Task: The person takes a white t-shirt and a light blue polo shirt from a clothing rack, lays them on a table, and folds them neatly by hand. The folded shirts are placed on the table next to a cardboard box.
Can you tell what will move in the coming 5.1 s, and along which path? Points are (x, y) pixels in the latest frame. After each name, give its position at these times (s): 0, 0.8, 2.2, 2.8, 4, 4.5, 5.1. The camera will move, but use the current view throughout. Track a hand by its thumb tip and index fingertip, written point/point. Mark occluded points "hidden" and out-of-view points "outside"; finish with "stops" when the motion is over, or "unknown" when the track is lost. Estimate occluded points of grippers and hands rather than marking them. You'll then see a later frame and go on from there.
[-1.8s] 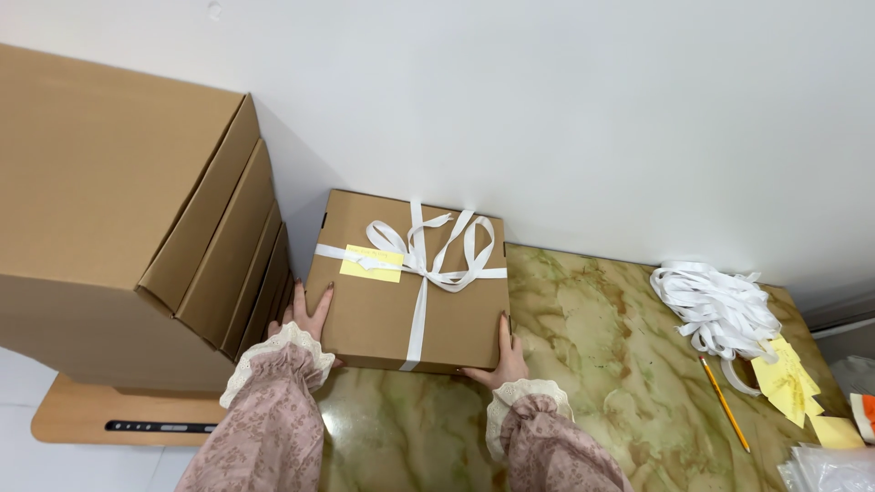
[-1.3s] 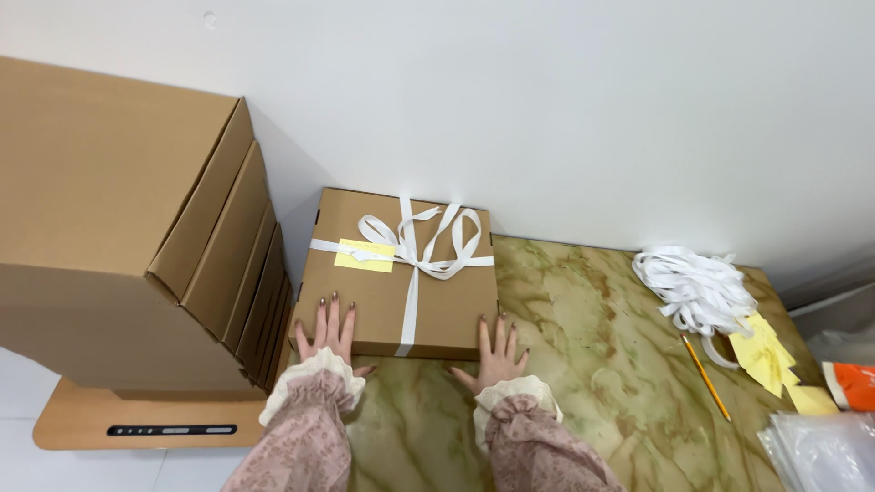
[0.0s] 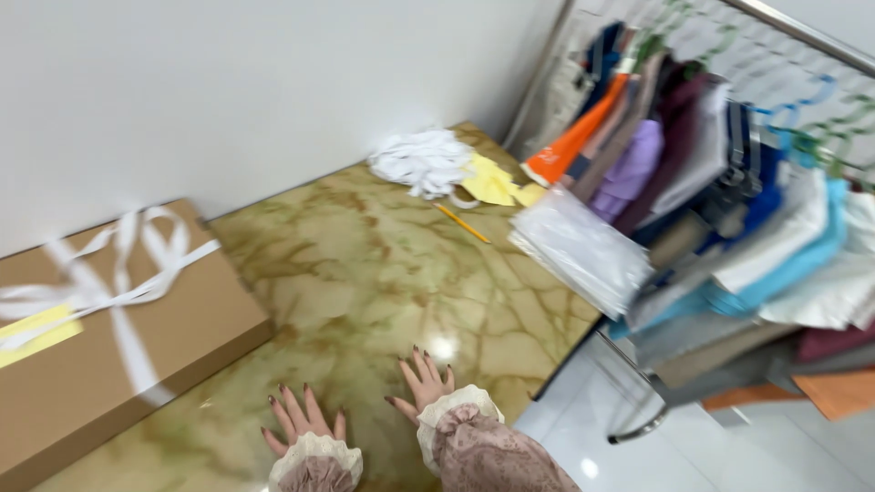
white printed t-shirt: hidden (671, 264) (671, 264) (681, 254) (687, 338) (687, 384) (670, 406)
green plastic hanger: hidden (810, 150) (810, 150) (817, 150) (839, 220) (843, 271) (843, 300)
left hand: (340, 413)/(305, 388) (594, 382)/(583, 347) (763, 239)/(786, 203) (760, 229)/(793, 201) (775, 228)/(796, 197) (772, 255)/(812, 227) (739, 294)/(727, 285)
right hand: (388, 398)/(401, 361) (670, 370)/(678, 353) (790, 187)/(809, 172) (806, 166)/(805, 173) (839, 252)/(842, 259) (848, 311)/(853, 316) (868, 330)/(864, 334)

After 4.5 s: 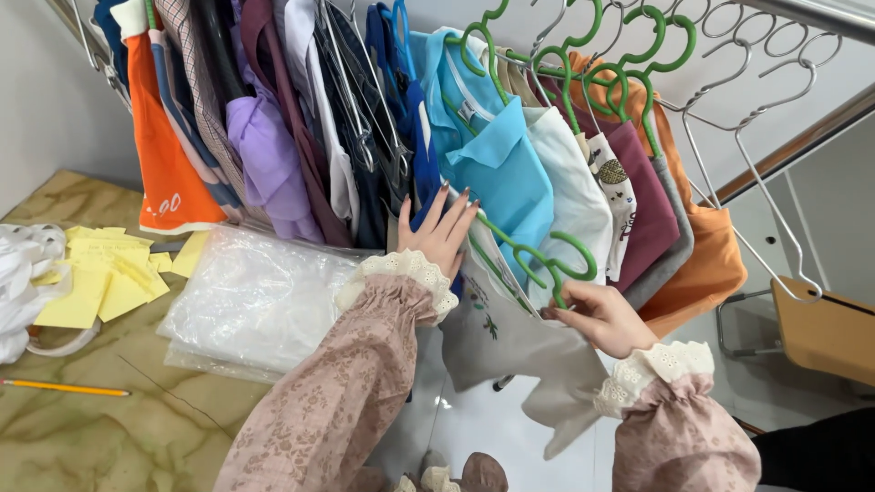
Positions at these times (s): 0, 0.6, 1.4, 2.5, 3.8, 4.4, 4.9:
white printed t-shirt: (517, 328) (512, 354) (449, 362) (457, 334) (416, 344) (419, 331) (411, 332)
green plastic hanger: (526, 260) (534, 306) (459, 304) (497, 228) (467, 78) (443, 50) (446, 90)
left hand: (460, 252)/(477, 205) (460, 303)/(444, 295) (382, 323)/(381, 325) (313, 288)/(307, 295) (396, 262)/(374, 288) (370, 258)/(356, 283) (360, 271)/(352, 282)
right hand: (551, 311)/(558, 316) (576, 332)/(574, 338) (482, 290)/(491, 315) (554, 249)/(543, 274) (478, 39)/(506, 92) (431, 29)/(454, 61) (432, 236)/(421, 223)

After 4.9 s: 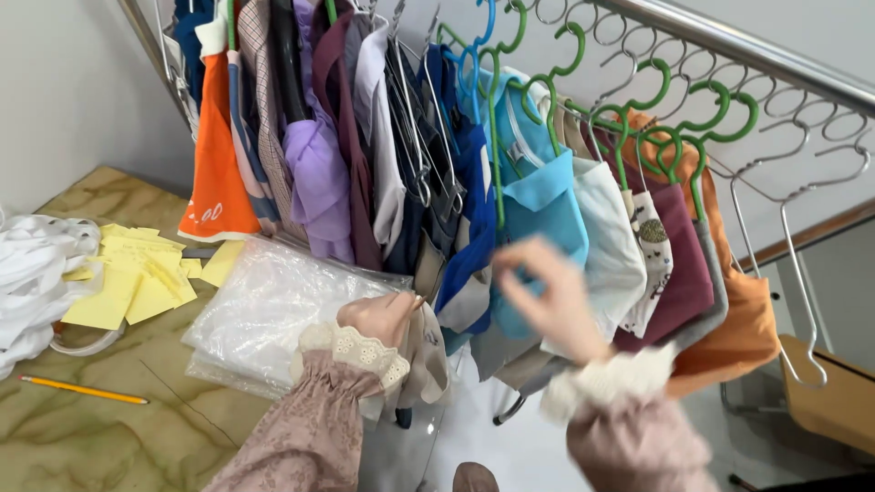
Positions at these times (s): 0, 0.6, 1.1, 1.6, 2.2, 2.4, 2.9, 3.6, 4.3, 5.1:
white printed t-shirt: (424, 355) (437, 381) (468, 475) outside outside outside outside outside outside outside
left hand: (421, 300)/(409, 309) (428, 332)/(413, 348) outside outside outside outside outside outside outside outside
right hand: (501, 274)/(491, 261) (472, 388)/(473, 378) (542, 371)/(541, 377) (425, 467)/(434, 477) outside outside outside outside outside outside

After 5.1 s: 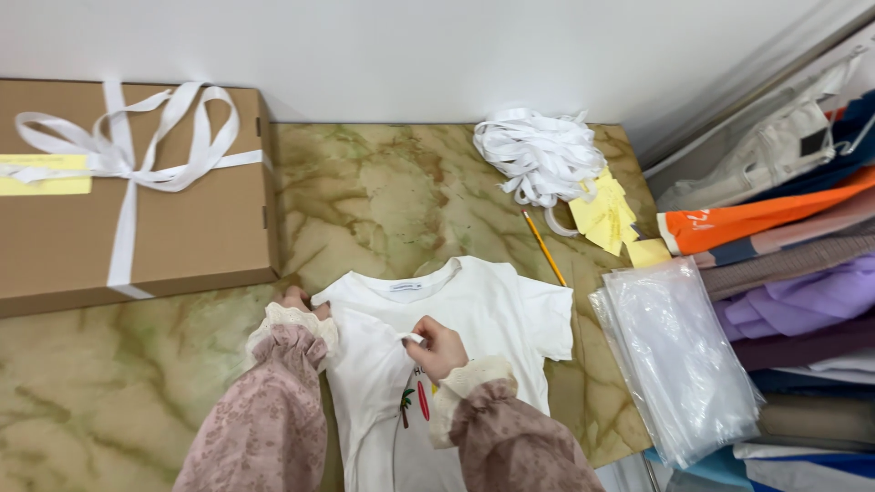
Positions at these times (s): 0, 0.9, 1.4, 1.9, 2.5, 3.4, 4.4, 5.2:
white printed t-shirt: (435, 376) (487, 367) (516, 359) (507, 364) (441, 348) (380, 354) (387, 343) (390, 337)
left hand: (326, 309)/(305, 302) (395, 297)/(395, 284) (459, 268)/(454, 251) (446, 303)/(426, 287) (328, 336)/(315, 324) (365, 348)/(375, 337) (366, 327)/(375, 327) (375, 315)/(373, 308)
right hand: (407, 346)/(414, 342) (553, 332)/(560, 328) (600, 288)/(610, 294) (564, 329)/(597, 326) (488, 272)/(492, 260) (523, 372)/(531, 349) (453, 472)/(465, 462) (548, 373)/(542, 365)

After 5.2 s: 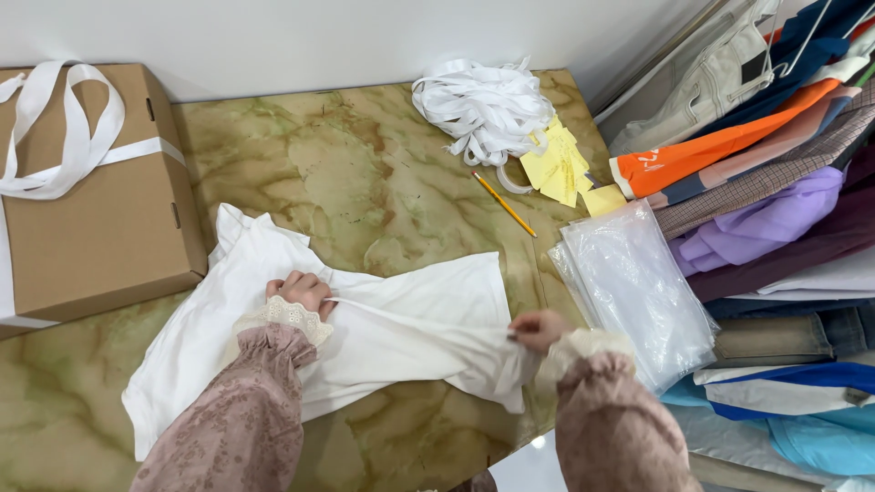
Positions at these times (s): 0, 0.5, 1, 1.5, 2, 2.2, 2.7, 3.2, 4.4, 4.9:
white printed t-shirt: (349, 328) (352, 304) (354, 300) (348, 307) (378, 337) (380, 346) (362, 363) (363, 370) (359, 393) (294, 393)
left hand: (330, 308)/(326, 301) (329, 268)/(322, 267) (323, 266)/(318, 265) (282, 316)/(253, 295) (296, 411)/(250, 382) (299, 422)/(253, 397) (302, 423)/(254, 397) (300, 421)/(252, 396) (284, 488)/outside (175, 481)/(165, 490)
right hand: (515, 339)/(510, 331) (501, 262)/(518, 238) (503, 248)/(507, 246) (436, 283)/(453, 248) (463, 322)/(480, 284) (454, 297)/(460, 284) (316, 280)/(316, 240) (338, 327)/(335, 309) (278, 354)/(255, 346) (221, 326)/(209, 318)

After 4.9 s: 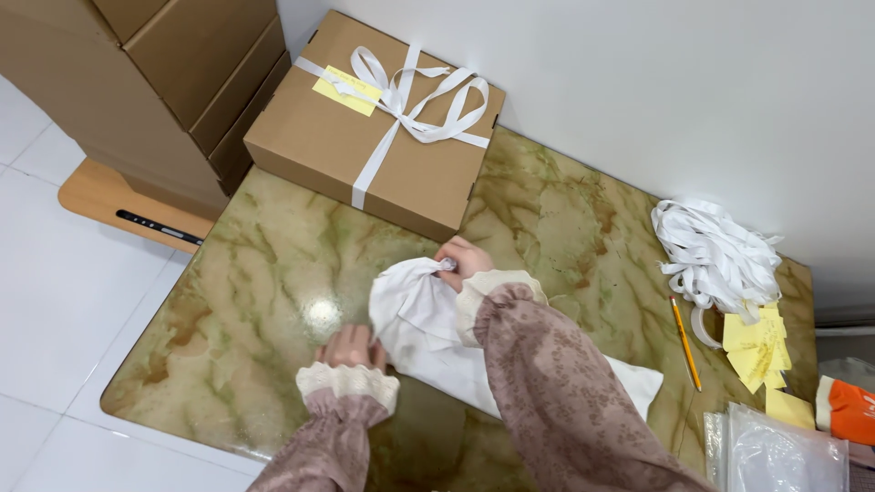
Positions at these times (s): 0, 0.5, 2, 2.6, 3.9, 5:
white printed t-shirt: (465, 355) (492, 361) (481, 367) (499, 364) (496, 365) (494, 392)
left hand: (374, 350)/(369, 350) (436, 387)/(437, 381) (439, 364)/(415, 346) (481, 379)/(453, 356) (468, 367)/(460, 328) (474, 408)/(467, 408)
right hand: (439, 275)/(437, 264) (506, 296)/(490, 285) (460, 282)/(445, 280) (506, 329)/(498, 308) (514, 344)/(497, 306) (514, 420)/(527, 405)

